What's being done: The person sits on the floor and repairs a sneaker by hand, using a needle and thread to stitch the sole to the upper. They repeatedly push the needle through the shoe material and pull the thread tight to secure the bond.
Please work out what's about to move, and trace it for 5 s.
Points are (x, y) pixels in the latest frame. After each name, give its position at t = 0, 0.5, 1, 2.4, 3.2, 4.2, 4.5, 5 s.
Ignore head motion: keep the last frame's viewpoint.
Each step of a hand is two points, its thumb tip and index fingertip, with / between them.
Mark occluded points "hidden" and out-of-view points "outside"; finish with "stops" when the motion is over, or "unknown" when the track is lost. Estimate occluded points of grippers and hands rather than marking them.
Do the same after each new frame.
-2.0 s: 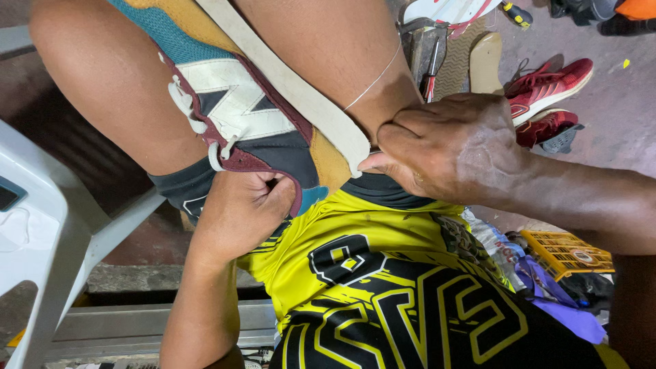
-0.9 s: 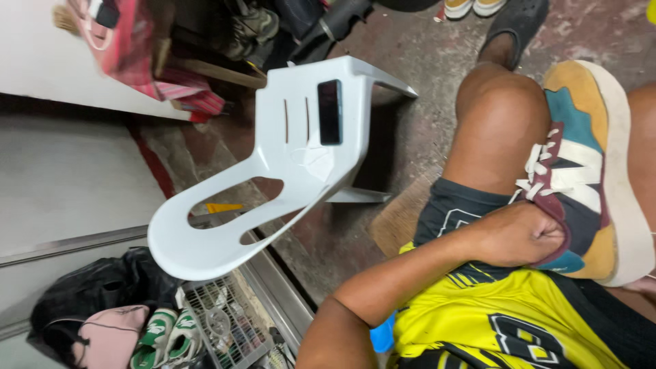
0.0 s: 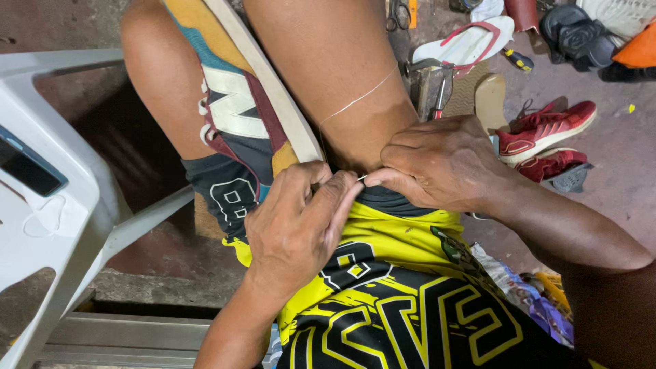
multicolored sneaker: (244, 92) (241, 94) (241, 94) (256, 94) (270, 102) (257, 112) (261, 114) (269, 122)
wooden-handled stitching awl: (367, 176) (351, 205) (399, 202) (389, 173) (383, 175) (402, 176) (414, 174) (392, 102)
white thread: (359, 99) (355, 105) (364, 125) (362, 149) (394, 120) (369, 161) (392, 120) hidden
left hand: (360, 191)/(346, 170) (294, 185)/(286, 172) (347, 216)/(331, 155) (271, 173)/(271, 177) (208, 198)/(194, 209) (293, 199)/(270, 215) (290, 201)/(290, 197) (318, 208)/(315, 204)
right hand: (370, 183)/(401, 167) (330, 195)/(329, 174) (367, 227)/(366, 215) (362, 207)/(351, 134) (343, 214)/(344, 145) (357, 222)/(372, 122) (394, 188)/(401, 186) (373, 118)/(388, 141)

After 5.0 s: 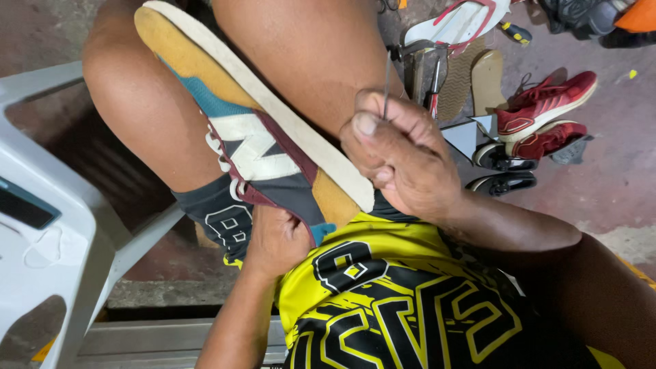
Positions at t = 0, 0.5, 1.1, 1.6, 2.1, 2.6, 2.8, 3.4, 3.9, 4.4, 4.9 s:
multicolored sneaker: (258, 128) (259, 131) (240, 132) (253, 125) (250, 123) (261, 133) (266, 132) (280, 134) (270, 134) (272, 134) (269, 126)
wooden-handled stitching awl: (385, 105) (385, 122) (381, 191) (331, 206) (358, 177) (379, 175) (368, 177) (370, 175) (372, 172) (408, 152) hidden
white thread: hidden hidden (382, 128) (382, 128) (382, 128) (382, 128) (382, 128) (382, 128) (249, 227) (366, 141) (395, 118)
left hand: (316, 210)/(313, 207) (296, 211)/(296, 190) (270, 207)/(277, 172) (272, 204)/(277, 167) (347, 218)/(311, 165) (349, 221)/(313, 171) (356, 214)/(308, 178) (359, 212)/(324, 169) (192, 234)/(197, 239) (303, 202)/(299, 195) (265, 198)/(284, 202)
right hand: (366, 123)/(384, 145) (366, 134)/(381, 158) (376, 189)/(356, 179) (371, 210)/(334, 193) (393, 182)/(370, 175) (401, 174)/(377, 166) (399, 175)/(379, 167) (364, 183)/(363, 182) (379, 170)/(375, 167) (380, 163)/(378, 156) (379, 177)/(376, 168)

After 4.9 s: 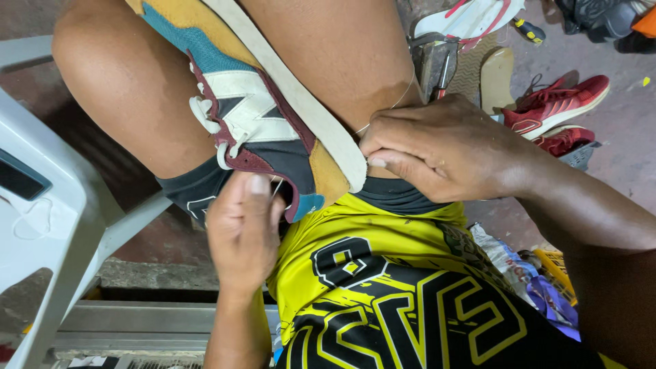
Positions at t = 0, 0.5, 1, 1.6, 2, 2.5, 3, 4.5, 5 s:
multicolored sneaker: (261, 103) (253, 104) (260, 113) (258, 116) (230, 106) stops
wooden-handled stitching awl: hidden hidden hidden (396, 145) (426, 147) (407, 170) (368, 184) (417, 172) (392, 182)
white thread: (395, 103) (385, 103) (382, 104) (375, 105) (346, 131) (361, 104) (347, 115) (354, 188) (358, 149)
left hand: (257, 181)/(278, 186) (288, 191)/(290, 207) (290, 192)/(294, 195) (293, 190)/(294, 199) (238, 203)/(233, 198) (349, 178)/(337, 173) (280, 196)/(269, 188) (312, 200)/(311, 153) (364, 215)/(287, 134)
right hand: (376, 164)/(373, 154) (368, 175)/(367, 163) (375, 174)/(377, 159) (379, 172)/(430, 142) (399, 163)/(448, 145) (377, 196)/(421, 168) (346, 202)/(339, 169) (380, 197)/(384, 188) (397, 117)/(401, 110)

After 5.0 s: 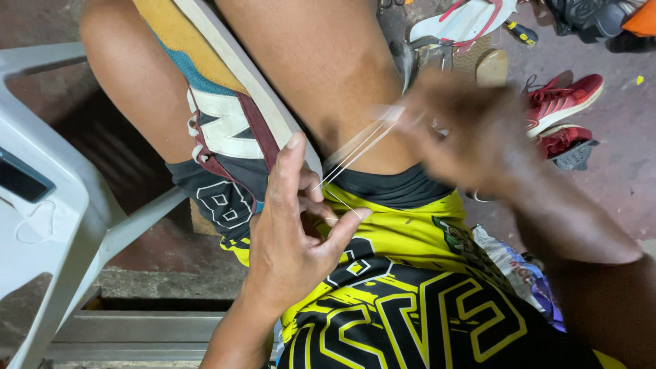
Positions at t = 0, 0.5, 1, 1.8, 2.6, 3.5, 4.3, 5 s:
multicolored sneaker: (228, 103) (228, 103) (228, 103) (256, 115) (248, 139) (265, 128) (246, 129) (243, 132)
wooden-handled stitching awl: (390, 184) (371, 192) (398, 181) (382, 167) (415, 181) (417, 113) (354, 97) (341, 164)
white thread: (357, 152) (360, 145) (361, 160) (371, 167) (369, 174) hidden hidden (362, 165)
left hand: (363, 215)/(289, 136) (362, 208)/(294, 126) (246, 189)/(248, 182) (203, 208)/(198, 247) (284, 205)/(301, 192) (310, 207)/(314, 202) (316, 213)/(322, 201) (297, 211)/(298, 182)
right hand: (394, 121)/(398, 115) (396, 188)/(383, 161) (363, 210)/(350, 151) (345, 208)/(345, 137) (393, 226)/(383, 118) (413, 124)/(410, 148) (335, 121)/(353, 145) (407, 145)/(388, 130)

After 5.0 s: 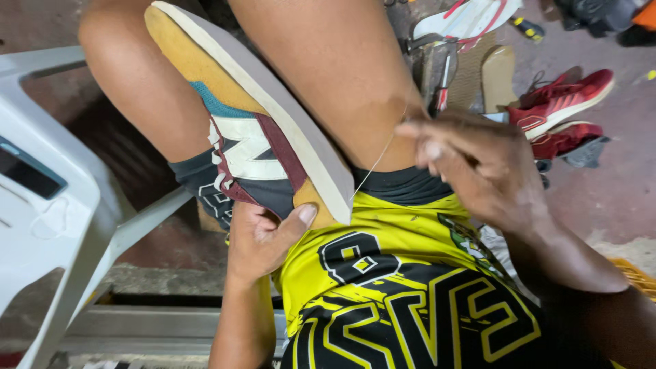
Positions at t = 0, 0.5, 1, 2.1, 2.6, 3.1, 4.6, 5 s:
multicolored sneaker: (256, 128) (265, 126) (264, 117) (289, 128) (292, 134) (307, 134) (314, 101) (306, 73)
wooden-handled stitching awl: (356, 162) (347, 205) (366, 177) (437, 155) hidden hidden hidden (434, 141)
white thread: (377, 162) (397, 127) (397, 127) (397, 127) (397, 127) (397, 127) hidden (252, 188)
left hand: (309, 210)/(309, 180) (293, 212)/(292, 173) (336, 209)/(328, 178) (316, 203)/(316, 180) (315, 209)/(321, 188) (322, 203)/(323, 186) (308, 119)/(309, 116) (167, 200)/(168, 191)
right hand: (424, 142)/(404, 126) (382, 210)/(353, 195) (401, 184)/(374, 168) (408, 160)/(388, 160) (406, 168)/(387, 165) (402, 171)/(395, 172) (387, 144)/(380, 148) (395, 148)/(392, 142)

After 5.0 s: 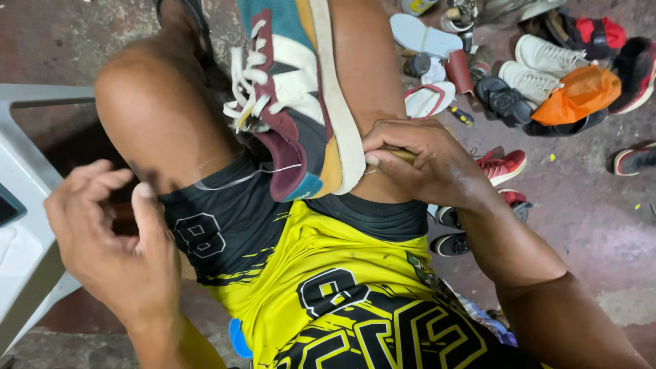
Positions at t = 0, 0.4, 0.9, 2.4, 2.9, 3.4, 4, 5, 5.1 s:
multicolored sneaker: (297, 92) (288, 93) (286, 91) (274, 129) (263, 84) stops
wooden-handled stitching awl: (400, 155) (393, 150) (369, 159) (387, 144) (404, 163) (384, 175) (412, 171) (366, 187) (354, 185)
white thread: (241, 178) (367, 167) hidden (370, 150) (354, 170) (338, 152) (362, 174) (360, 135) (366, 128)
left hand: (158, 183)/(160, 175) (290, 174)/(279, 176) (269, 172)/(278, 185) (286, 210)/(281, 182) (343, 207)/(323, 193) (317, 172)/(311, 164) (327, 178)/(329, 131) (362, 186)/(328, 99) (352, 180)/(334, 116)
right hand: (368, 159)/(365, 155) (363, 158)/(364, 150) (368, 155)/(367, 148) (369, 170)/(417, 140) (377, 175)/(418, 162) (350, 192)/(346, 148) (391, 189)/(393, 187) (380, 185)/(369, 163) (369, 181)/(358, 155)

